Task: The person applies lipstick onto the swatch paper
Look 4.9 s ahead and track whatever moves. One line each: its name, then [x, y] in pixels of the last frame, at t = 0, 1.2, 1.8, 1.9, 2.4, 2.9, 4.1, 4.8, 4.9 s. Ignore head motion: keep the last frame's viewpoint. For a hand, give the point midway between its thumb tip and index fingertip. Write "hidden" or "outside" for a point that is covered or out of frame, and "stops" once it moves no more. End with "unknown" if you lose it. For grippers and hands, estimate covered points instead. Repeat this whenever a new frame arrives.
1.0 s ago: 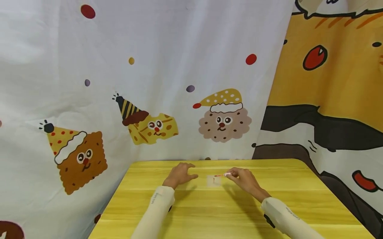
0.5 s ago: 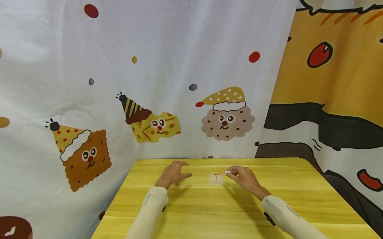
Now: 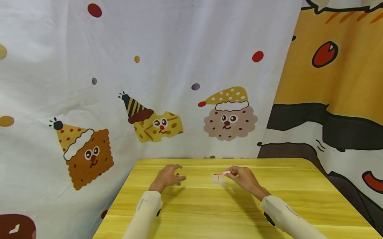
pink lipstick cap with applicator wand: [227, 173] [224, 174] [223, 175] [223, 174] [222, 174] [221, 172] [218, 166] [215, 166] [214, 166]
pink lipstick tube: [178, 179] [178, 179] [179, 178] [178, 178] [179, 174] [185, 174] [193, 171] stops
left hand: [186, 173] [180, 181] [180, 181] [180, 180] [182, 178] [186, 176] [195, 173] stops
right hand: [227, 174] [224, 176] [223, 176] [223, 176] [222, 175] [221, 173] [217, 168] [213, 168] [213, 168]

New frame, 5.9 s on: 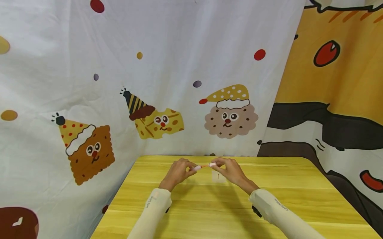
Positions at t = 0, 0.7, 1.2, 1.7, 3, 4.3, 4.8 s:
pink lipstick tube: [197, 168] [201, 168] [203, 168] stops

